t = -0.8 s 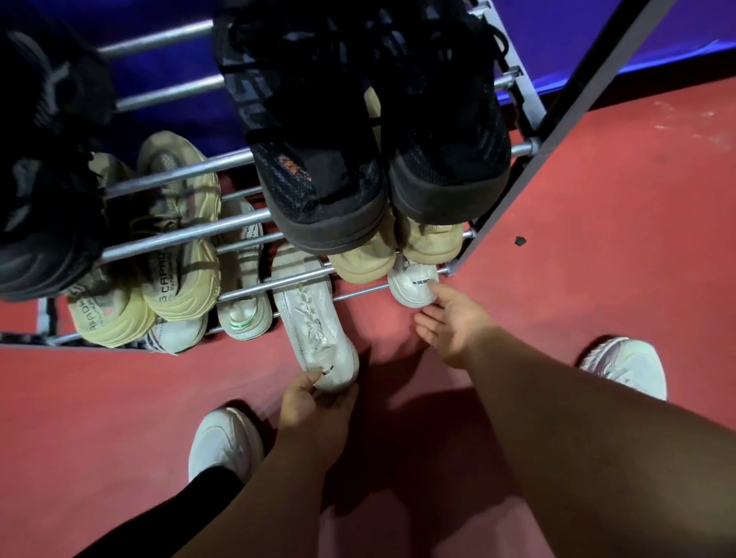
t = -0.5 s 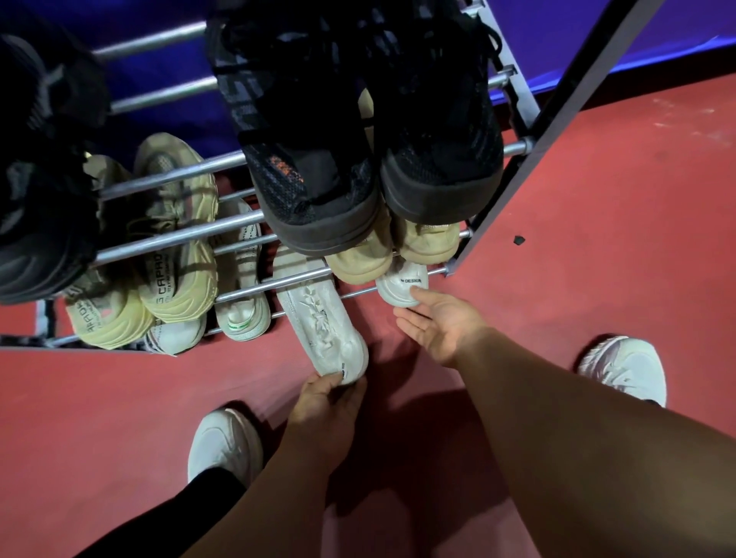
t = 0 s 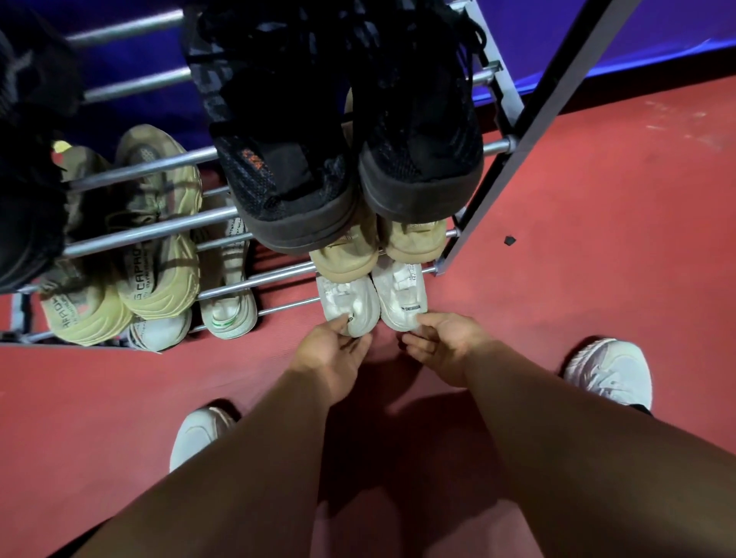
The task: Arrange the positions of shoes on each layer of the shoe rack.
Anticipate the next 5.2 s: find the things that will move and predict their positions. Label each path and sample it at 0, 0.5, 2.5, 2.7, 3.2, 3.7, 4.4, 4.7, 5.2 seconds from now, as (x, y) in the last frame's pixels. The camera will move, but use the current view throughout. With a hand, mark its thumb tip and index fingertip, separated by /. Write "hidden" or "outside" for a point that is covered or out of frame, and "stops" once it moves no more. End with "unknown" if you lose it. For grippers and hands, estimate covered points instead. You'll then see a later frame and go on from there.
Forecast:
white sneaker with black heel lettering: (346, 297) (345, 295) (340, 245) stops
white sneaker with black heel lettering: (400, 290) (405, 286) (400, 267) stops
left hand: (353, 317)/(361, 316) (347, 316)/(348, 317) (262, 375)/(255, 396) unknown
right hand: (412, 319)/(408, 319) (415, 310)/(410, 313) (416, 407)/(436, 427) unknown

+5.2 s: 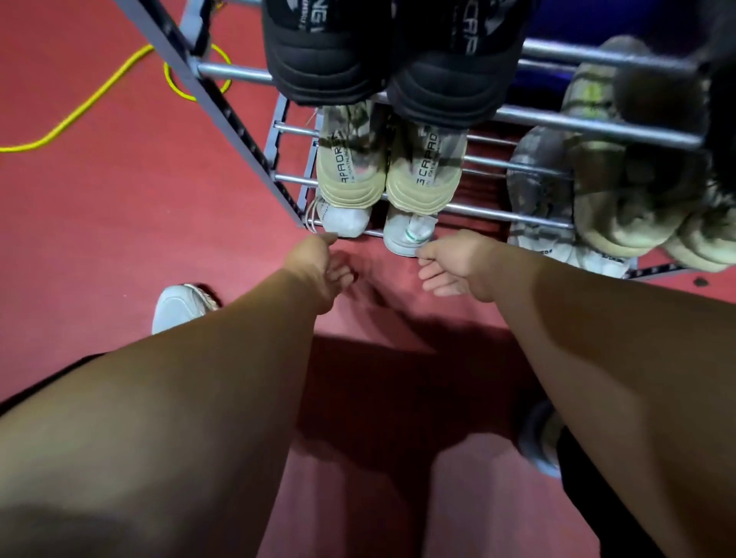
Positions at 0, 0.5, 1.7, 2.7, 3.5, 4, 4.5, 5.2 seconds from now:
white sneaker with green heel stripe: (343, 216) (344, 210) (311, 297) (462, 242) (505, 186) (409, 237) (392, 228) (396, 226)
white sneaker with green heel stripe: (409, 229) (409, 229) (409, 229) (409, 229) (384, 235) (356, 236) (344, 228) (349, 222)
left hand: (341, 236)/(346, 247) (346, 214)/(351, 214) (248, 325)/(263, 326) (386, 248)/(393, 259) (378, 258)/(384, 260) (360, 253)/(360, 260) (347, 243)/(352, 249) (350, 224)/(352, 231)
right hand: (417, 252)/(417, 267) (432, 245)/(429, 261) (370, 292)/(359, 281) (518, 256)/(494, 252) (517, 211)/(504, 205) (406, 265)/(397, 263) (395, 251)/(385, 247) (396, 239)/(389, 239)

